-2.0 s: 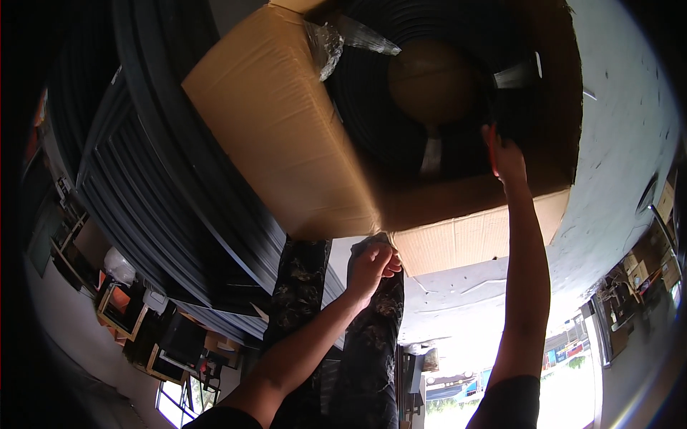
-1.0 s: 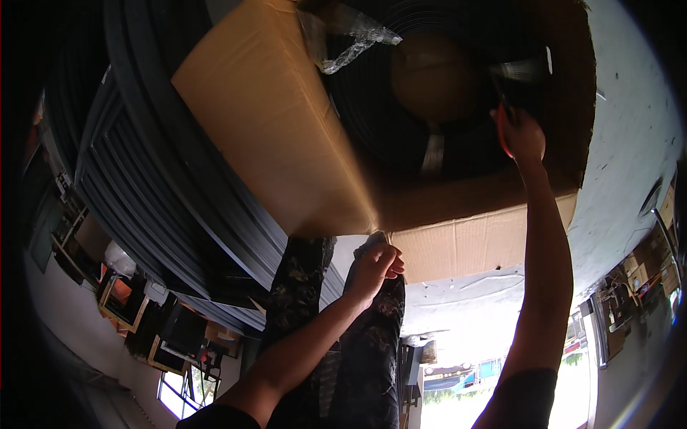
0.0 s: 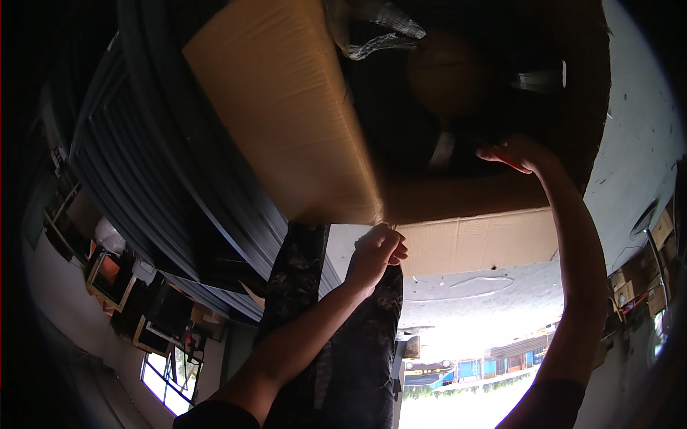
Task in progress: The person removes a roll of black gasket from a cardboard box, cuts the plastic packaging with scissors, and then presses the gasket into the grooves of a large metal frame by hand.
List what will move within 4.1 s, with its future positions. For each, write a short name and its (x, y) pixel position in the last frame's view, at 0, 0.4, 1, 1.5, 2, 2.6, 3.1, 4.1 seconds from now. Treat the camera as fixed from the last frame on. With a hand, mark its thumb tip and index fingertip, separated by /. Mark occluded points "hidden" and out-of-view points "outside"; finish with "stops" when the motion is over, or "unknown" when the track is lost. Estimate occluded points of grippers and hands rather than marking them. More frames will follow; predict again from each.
red and yellow handled scissors: (492, 153) (495, 154) (485, 167) (479, 177) (491, 75) (490, 62) (491, 51) (455, 408)
black rubber gasket strip: (408, 145) (411, 146) (412, 147) (411, 146) (417, 144) (411, 144) (415, 148) (352, 331)
left hand: (397, 234)/(402, 242) (398, 232)/(404, 241) (399, 235)/(405, 244) (394, 231)/(399, 240) (397, 230)/(402, 240) (395, 231)/(401, 240) (394, 229)/(401, 239) (312, 363)/(318, 369)
right hand: (480, 153)/(499, 154) (482, 157)/(496, 149) (476, 170)/(484, 160) (481, 183)/(491, 179) (497, 103)/(507, 104) (489, 73)/(507, 66) (495, 62)/(511, 50) (419, 415)/(437, 417)

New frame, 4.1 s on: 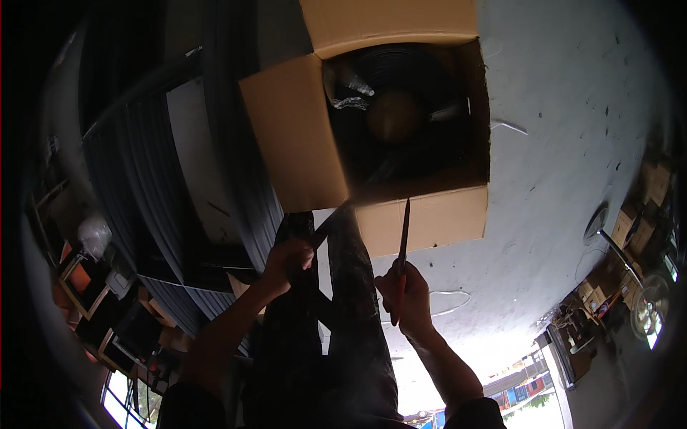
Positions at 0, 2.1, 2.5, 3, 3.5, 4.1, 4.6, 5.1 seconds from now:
red and yellow handled scissors: (401, 268) (347, 251) (290, 321) (309, 414) (317, 406) (311, 397) (250, 386) (272, 364)
black rubber gasket strip: (331, 223) (294, 261) (254, 358) (293, 423) (298, 399) (289, 392) (269, 389) (254, 357)
left hand: (304, 251)/(306, 262) (257, 358)/(255, 359) (234, 353)/(246, 355) (273, 423)/(283, 428) outside/(303, 426) (337, 412)/(341, 404) (302, 422)/(304, 417) (278, 420)/(280, 413)
right hand: (378, 279)/(392, 280) (341, 253)/(352, 253) (287, 330)/(292, 328) (316, 418)/(305, 411) (323, 408)/(321, 405) (301, 396)/(305, 399) (240, 384)/(248, 382) (257, 360)/(265, 359)

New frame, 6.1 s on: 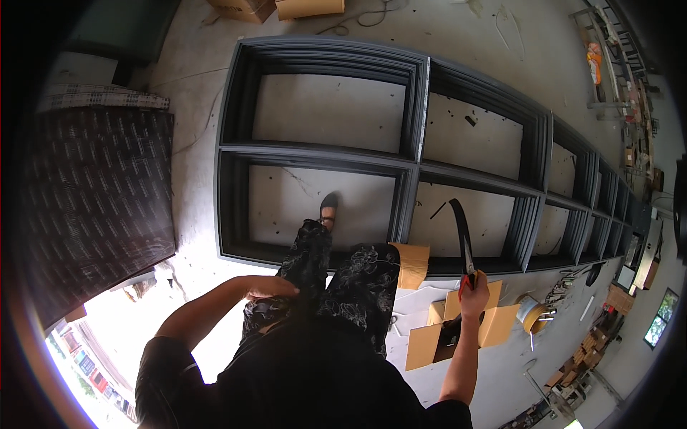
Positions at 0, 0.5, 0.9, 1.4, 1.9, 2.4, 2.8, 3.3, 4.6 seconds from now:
red and yellow handled scissors: (470, 275) (448, 242) (443, 199) (391, 157) (396, 153) (401, 158) (401, 162) (393, 155) (392, 152)
black rubber gasket strip: (466, 249) (439, 221) (428, 173) (395, 181) (395, 177) (386, 144) (386, 148) (382, 144) hidden
left hand: (295, 293)/(295, 296) (294, 290)/(299, 300) (309, 323)/(313, 328) (368, 296)/(370, 297) (361, 297)/(362, 297) (300, 286)/(301, 285) (298, 286)/(300, 287) (287, 277)/(288, 278) (210, 215)/(202, 220)
right hand: (468, 277)/(475, 276) (445, 244)/(453, 242) (438, 204)/(446, 197) (389, 161)/(395, 153) (391, 157)/(398, 151) (396, 161)/(405, 155) (396, 163)/(404, 154) (391, 157)/(399, 150) (385, 151)/(397, 146)

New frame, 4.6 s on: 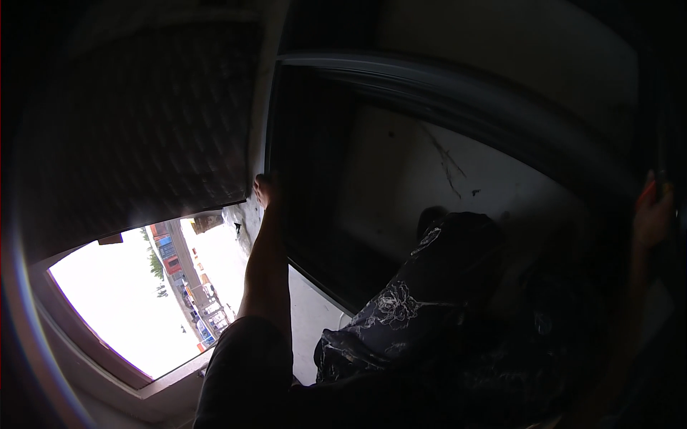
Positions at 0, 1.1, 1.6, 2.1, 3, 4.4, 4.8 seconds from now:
red and yellow handled scissors: (655, 187) (656, 191) (656, 198) (655, 205) (670, 246) (575, 399) (518, 411)
left hand: (274, 173)/(262, 177) (304, 154)/(300, 154) (323, 168)/(312, 155) (340, 179)/(342, 159) (366, 335)/(351, 311) (506, 402)/(493, 393) outside/(397, 425)
right hand: (648, 178)/(663, 177) (649, 170)/(665, 194) unknown

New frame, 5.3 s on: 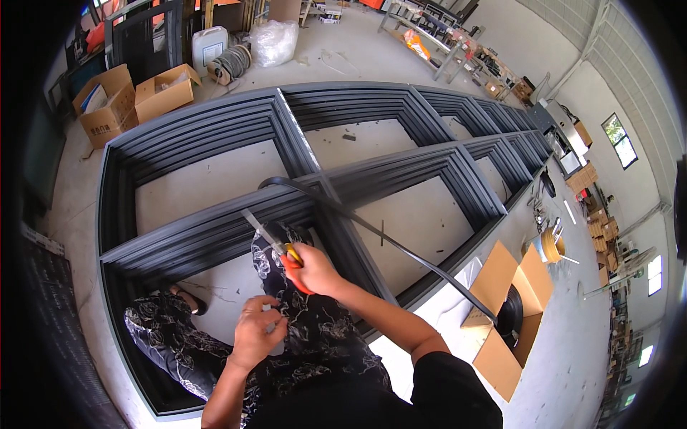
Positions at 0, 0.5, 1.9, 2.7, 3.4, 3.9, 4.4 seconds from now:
red and yellow handled scissors: (282, 250) (341, 334) (399, 242) (181, 103) (393, 149) (324, 166) (317, 175)
black rubber gasket strip: (363, 222) (363, 222) (346, 209) (160, 128) (232, 177) (202, 214) (202, 225)
left hand: (285, 326)/(282, 325) (317, 370)/(311, 375) (223, 303)/(219, 300) (150, 181)/(191, 184) (140, 182)/(144, 185) (135, 251)/(138, 254) (129, 259)/(133, 264)
right hand: (284, 267)/(293, 261) (341, 347)/(344, 339) (392, 246)/(404, 243) (184, 126)/(204, 108) (391, 157)/(402, 143) (326, 174)/(332, 163) (318, 183)/(321, 167)

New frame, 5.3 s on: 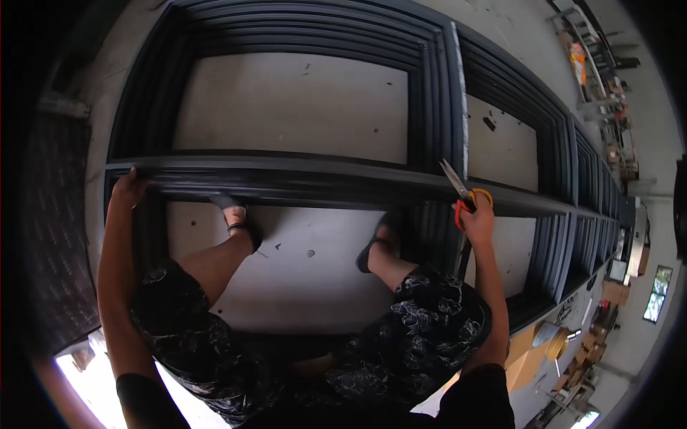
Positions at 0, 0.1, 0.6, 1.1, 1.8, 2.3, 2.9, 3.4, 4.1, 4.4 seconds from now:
red and yellow handled scissors: (465, 194) (469, 195) (471, 188) (468, 183) (483, 195) (351, 315) (355, 356) (317, 362) (331, 372) (337, 372)
black rubber gasket strip: (301, 180) (312, 184) (321, 180) (312, 178) (361, 197) (325, 337) (304, 311) (306, 333) (318, 348) (330, 350)
left hand: (129, 165)/(137, 163) (125, 162)/(132, 159) (128, 158)/(129, 161) (115, 160)/(117, 163) (97, 205)/(97, 205) (332, 360)/(344, 333) (283, 327)/(280, 321) (288, 348)/(284, 344) (331, 327)/(340, 329) (373, 345)/(369, 343)
right hand: (459, 205)/(473, 194) (465, 205)/(478, 200) (470, 205)/(478, 196) (464, 199)/(474, 191) (469, 221)/(480, 207) (351, 344)/(354, 324) (356, 372)/(351, 367) (310, 376)/(315, 368) (320, 390)/(338, 384) (328, 387)/(347, 385)

